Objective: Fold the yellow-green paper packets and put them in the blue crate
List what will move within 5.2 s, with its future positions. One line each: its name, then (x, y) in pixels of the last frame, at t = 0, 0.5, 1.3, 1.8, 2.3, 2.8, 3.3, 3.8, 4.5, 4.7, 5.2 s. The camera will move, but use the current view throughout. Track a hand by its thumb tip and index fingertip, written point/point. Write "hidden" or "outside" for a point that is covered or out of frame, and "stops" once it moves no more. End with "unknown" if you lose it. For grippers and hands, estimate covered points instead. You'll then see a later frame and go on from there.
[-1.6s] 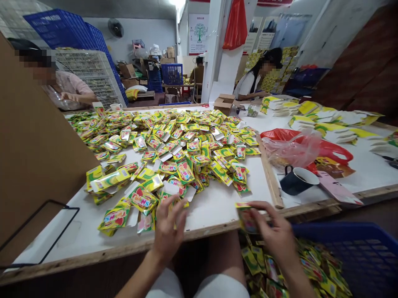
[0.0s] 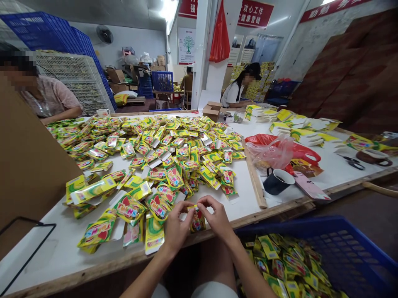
yellow-green paper packet: (197, 219) (196, 221) (198, 206) (202, 217) (201, 217) (201, 219) (202, 220) (202, 221) (206, 221) (211, 221) hidden
yellow-green paper packet: (159, 207) (159, 207) (159, 207) (159, 207) (159, 207) (159, 207) (159, 207) (159, 207) (159, 207) (159, 207) (165, 217)
left hand: (195, 209)/(194, 207) (192, 214)/(196, 211) (195, 224)/(196, 212) (197, 221)/(195, 202) (199, 210)/(196, 198) (197, 205)/(198, 204) (198, 213)/(198, 209) (200, 217)/(197, 206) (206, 218)/(201, 207) (209, 221)/(201, 203) (165, 206)/(161, 202)
right hand: (199, 204)/(198, 206) (202, 210)/(200, 210) (201, 202)/(205, 194) (203, 214)/(203, 201) (205, 204)/(203, 197) (202, 202)/(202, 204) (204, 208)/(203, 207) (204, 216)/(204, 208) (206, 213)/(209, 199) (216, 214)/(218, 198) (223, 227)/(220, 217)

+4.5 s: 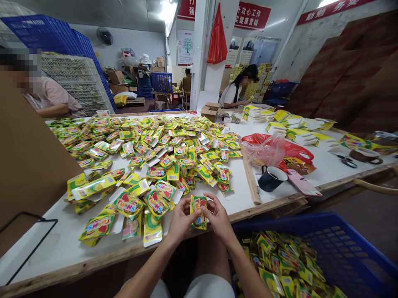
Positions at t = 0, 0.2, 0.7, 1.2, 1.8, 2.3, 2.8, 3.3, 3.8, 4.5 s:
yellow-green paper packet: (156, 203) (156, 203) (162, 211) (176, 211) (189, 215) (189, 214) (201, 215) hidden hidden hidden
yellow-green paper packet: (165, 189) (165, 189) (165, 189) (165, 189) (165, 189) (165, 189) (165, 189) (182, 194) (192, 212) (190, 215)
left hand: (201, 211)/(196, 202) (203, 214)/(196, 197) (162, 200)/(159, 197) (173, 213)/(173, 205) (185, 209)/(184, 198) (188, 205)/(190, 203) (178, 207)/(184, 199) (187, 202)/(179, 190) (192, 209)/(191, 203) (189, 207)/(189, 202)
right hand: (201, 206)/(204, 194) (210, 207)/(212, 193) (216, 219)/(214, 210) (183, 212)/(184, 200) (196, 203)/(194, 196) (192, 200)/(191, 203) (209, 207)/(205, 205) (216, 214)/(215, 209) (199, 206)/(196, 203) (194, 205)/(192, 203)

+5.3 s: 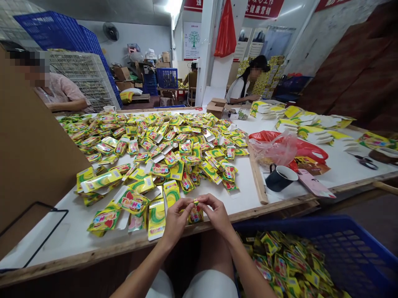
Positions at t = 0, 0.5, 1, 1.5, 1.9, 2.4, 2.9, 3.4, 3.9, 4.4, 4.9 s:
yellow-green paper packet: (172, 195) (172, 195) (174, 193) (194, 203) (192, 207) (189, 208) (188, 208) (188, 206) hidden hidden hidden
yellow-green paper packet: (157, 219) (157, 219) (157, 219) (157, 219) (157, 219) (157, 219) (157, 219) (157, 219) (156, 212) (160, 217) (182, 212)
left hand: (193, 206)/(194, 204) (194, 209)/(197, 206) (180, 201)/(173, 187) (190, 205)/(185, 191) (189, 201)/(187, 196) (189, 200)/(189, 198) (188, 197)/(187, 198) (185, 207)/(190, 201) (160, 234)/(165, 233) (159, 223)/(175, 215) (181, 211)/(178, 201)
right hand: (199, 203)/(198, 203) (200, 204)/(200, 204) (237, 225)/(233, 220) (198, 201)/(201, 192) (197, 195)/(195, 194) (193, 196)/(192, 197) (191, 193)/(191, 196) (198, 201)/(195, 200) (221, 221)/(218, 221) (191, 222)/(187, 222) (190, 208)/(191, 201)

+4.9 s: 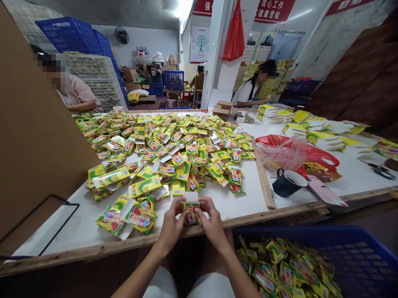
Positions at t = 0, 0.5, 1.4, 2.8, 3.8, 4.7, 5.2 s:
yellow-green paper packet: (191, 211) (191, 213) (206, 214) hidden hidden hidden hidden
yellow-green paper packet: (140, 218) (140, 218) (140, 218) (189, 214) (238, 221) hidden hidden
yellow-green paper packet: (146, 204) (146, 204) (146, 204) (146, 204) (145, 204) (188, 208) (188, 208)
left hand: (189, 211)/(186, 201) (188, 208)/(190, 204) (173, 214)/(180, 202) (187, 208)/(189, 207) (152, 202)/(145, 196) (184, 211)/(181, 200) (185, 207)/(187, 199)
right hand: (197, 208)/(198, 201) (195, 205)/(191, 203) (214, 204)/(210, 205) (193, 206)/(190, 206) (237, 208)/(236, 207) (195, 213)/(199, 201) (198, 203)/(195, 199)

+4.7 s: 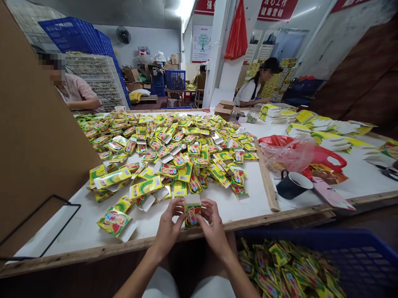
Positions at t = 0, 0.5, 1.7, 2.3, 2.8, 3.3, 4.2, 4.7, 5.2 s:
yellow-green paper packet: (192, 213) (192, 214) (217, 219) hidden hidden hidden hidden hidden hidden
yellow-green paper packet: (146, 186) (146, 186) (146, 186) (163, 193) (192, 208) (196, 212) (202, 213) hidden hidden
yellow-green paper packet: (114, 223) (114, 223) (114, 223) (114, 223) (114, 223) (114, 223) (114, 223) (117, 222) (183, 214)
left hand: (187, 213)/(184, 202) (188, 209)/(190, 201) (170, 204)/(164, 191) (168, 200)/(161, 187) (185, 210)/(183, 199) (193, 206)/(193, 197) (187, 211)/(189, 199) (109, 232)/(125, 213) (182, 214)/(174, 201)
right hand: (198, 215)/(202, 204) (200, 205)/(197, 201) (227, 211)/(223, 208) (200, 220)/(197, 212) (194, 209)/(195, 198) (204, 201)/(201, 196) (209, 205)/(206, 204) (233, 216)/(231, 216) (192, 211)/(193, 204)

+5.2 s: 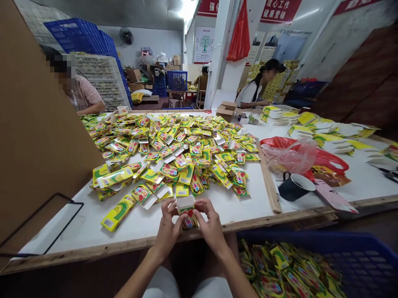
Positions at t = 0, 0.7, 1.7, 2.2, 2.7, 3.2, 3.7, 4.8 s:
yellow-green paper packet: (187, 214) (189, 217) (244, 224) hidden hidden hidden hidden hidden
yellow-green paper packet: (142, 194) (142, 194) (144, 193) (163, 204) (188, 210) (191, 213) (191, 214) hidden
yellow-green paper packet: hidden hidden hidden hidden (161, 203) (161, 203) (161, 203) (182, 214)
left hand: (185, 213)/(177, 201) (185, 211)/(186, 209) (145, 207)/(158, 196) (167, 210)/(161, 195) (186, 211)/(180, 199) (187, 204)/(186, 198) (189, 202)/(189, 201) (181, 213)/(173, 196)
right hand: (195, 210)/(195, 204) (193, 208)/(191, 208) (246, 213)/(244, 210) (208, 216)/(206, 213) (197, 208)/(197, 201) (199, 201)/(196, 197) (195, 200)/(194, 201) (187, 219)/(186, 209)

